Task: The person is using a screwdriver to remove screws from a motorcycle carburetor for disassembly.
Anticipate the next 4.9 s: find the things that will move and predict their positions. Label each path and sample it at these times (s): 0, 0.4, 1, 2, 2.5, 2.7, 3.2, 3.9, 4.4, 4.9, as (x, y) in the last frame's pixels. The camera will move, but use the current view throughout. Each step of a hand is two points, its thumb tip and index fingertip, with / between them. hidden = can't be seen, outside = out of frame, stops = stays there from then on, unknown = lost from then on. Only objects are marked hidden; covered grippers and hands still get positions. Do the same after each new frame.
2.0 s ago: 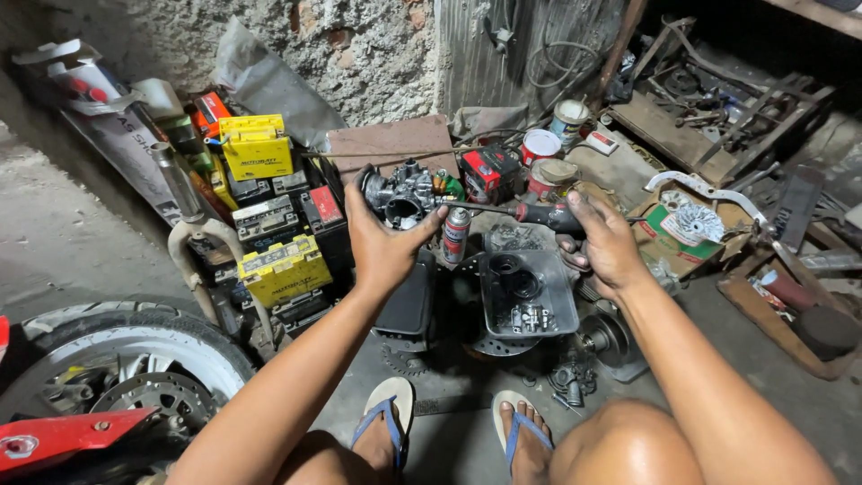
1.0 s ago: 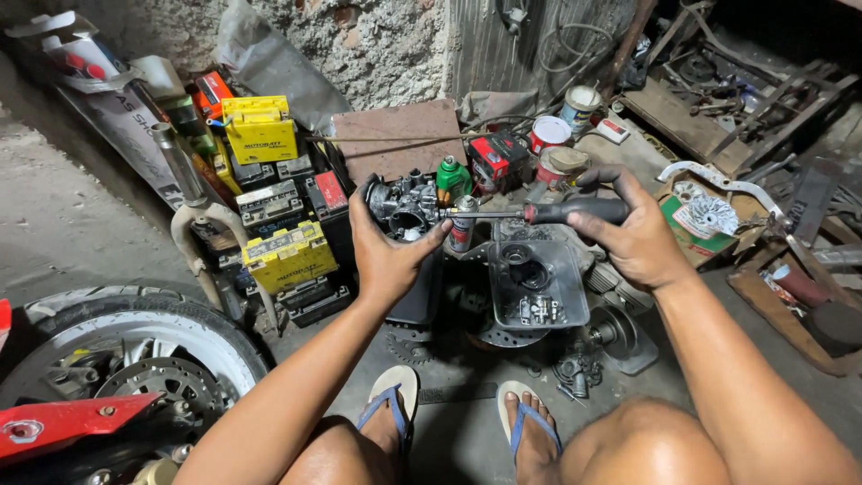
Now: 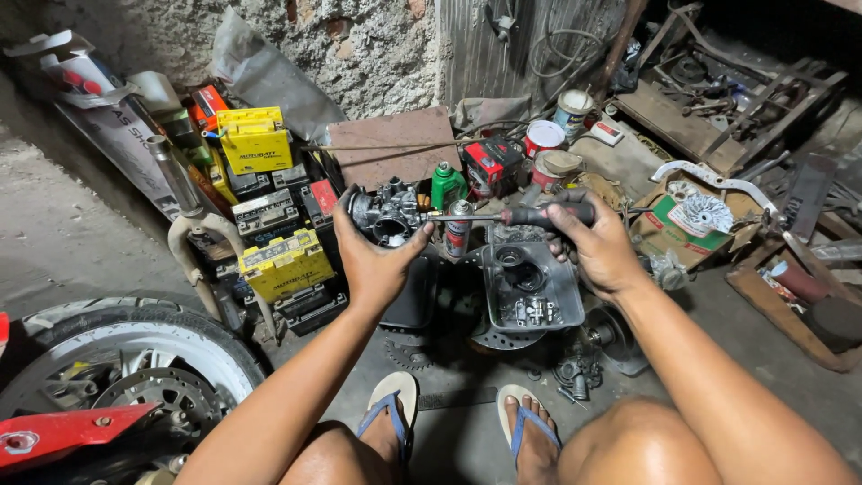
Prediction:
right hand: (550, 205)/(553, 201) (557, 207)/(557, 200) (566, 207)/(563, 206) (557, 214)/(556, 203) (568, 202)/(559, 204) (569, 201)/(560, 207) (555, 211)/(555, 197) (558, 212)/(553, 208) (559, 213)/(555, 203) (554, 221)/(552, 211)

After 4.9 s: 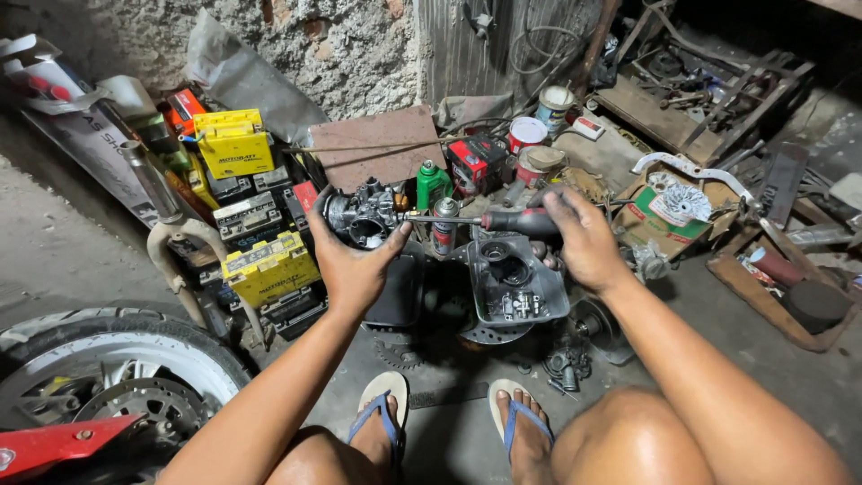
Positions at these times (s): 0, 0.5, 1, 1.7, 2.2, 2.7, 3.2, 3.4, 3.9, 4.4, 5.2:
left hand: (406, 226)/(323, 186) (406, 231)/(313, 184) (398, 227)/(306, 184) (404, 225)/(314, 183) (397, 225)/(307, 185) (405, 222)/(317, 183) (410, 221)/(324, 180) (409, 223)/(321, 182) (400, 224)/(312, 185) (401, 222)/(314, 185) (410, 221)/(323, 181)
right hand: (535, 215)/(533, 206) (542, 212)/(533, 205) (534, 208)/(531, 217) (531, 224)/(529, 225) (552, 194)/(532, 195) (543, 203)/(532, 202) (541, 209)/(539, 197) (544, 205)/(538, 200) (526, 213)/(530, 194) (534, 203)/(529, 198) (553, 197)/(541, 196)

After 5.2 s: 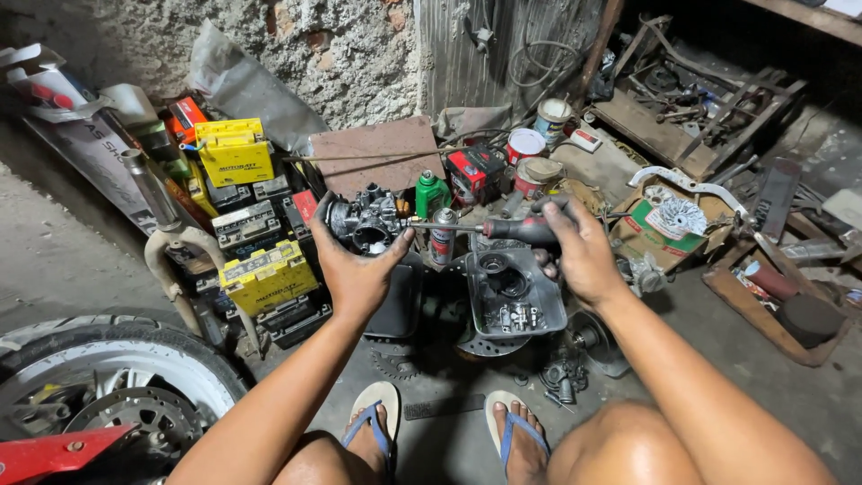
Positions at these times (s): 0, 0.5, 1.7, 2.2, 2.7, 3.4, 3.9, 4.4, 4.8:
right hand: (550, 209)/(538, 209) (526, 219)/(527, 203) (528, 218)/(524, 211) (536, 213)/(530, 207) (538, 210)/(532, 201) (527, 230)/(526, 210) (522, 221)/(519, 225) (528, 216)/(524, 234) (526, 219)/(520, 232)

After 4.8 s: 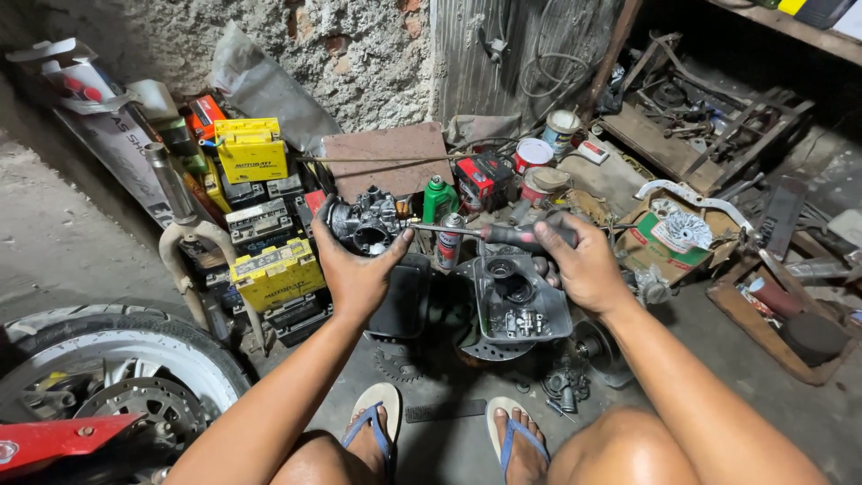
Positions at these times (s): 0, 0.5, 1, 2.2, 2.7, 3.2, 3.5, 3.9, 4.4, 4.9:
right hand: (536, 223)/(530, 237) (539, 223)/(528, 239) (525, 238)/(524, 232) (525, 242)/(526, 236) (528, 234)/(527, 232) (524, 243)/(527, 238) (527, 243)/(528, 236) (525, 246)/(524, 239) (529, 240)/(526, 235) (531, 238)/(531, 225)

